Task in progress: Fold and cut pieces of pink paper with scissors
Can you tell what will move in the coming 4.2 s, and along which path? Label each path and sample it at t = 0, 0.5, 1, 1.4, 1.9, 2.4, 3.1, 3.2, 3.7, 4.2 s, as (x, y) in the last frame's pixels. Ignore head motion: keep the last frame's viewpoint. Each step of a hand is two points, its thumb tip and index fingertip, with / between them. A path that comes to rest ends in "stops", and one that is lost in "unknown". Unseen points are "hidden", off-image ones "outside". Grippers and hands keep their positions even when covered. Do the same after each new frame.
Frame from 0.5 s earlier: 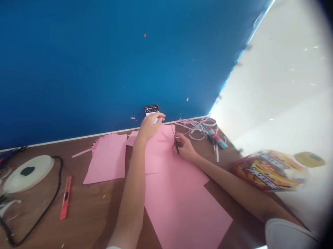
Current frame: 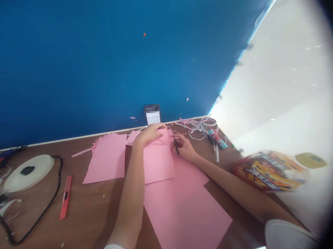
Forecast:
small rectangular pink paper sheet: (158, 155) (156, 155) (160, 150) (163, 146) (167, 147) (165, 148) (167, 146) (167, 146) (167, 140) (155, 151)
black-handled scissors: (175, 141) (173, 143) (179, 138) (182, 136) (181, 137) (181, 137) (182, 135) (183, 135) (188, 131) (188, 130)
left hand: (161, 134)/(167, 129) (161, 131)/(167, 129) (149, 127)/(151, 125) (151, 133)/(152, 121) (152, 133)/(152, 124) (151, 131)/(152, 124) (154, 139)/(156, 130) (154, 142)/(156, 138) (154, 134)/(151, 137) (145, 124)/(149, 134)
right hand: (174, 149)/(172, 138) (171, 150)/(170, 138) (176, 145)/(176, 136) (177, 141)/(178, 134) (176, 141)/(178, 135) (176, 143)/(177, 135) (178, 141)/(179, 134) (178, 141)/(180, 134) (183, 134)/(183, 130) (186, 131)/(184, 130)

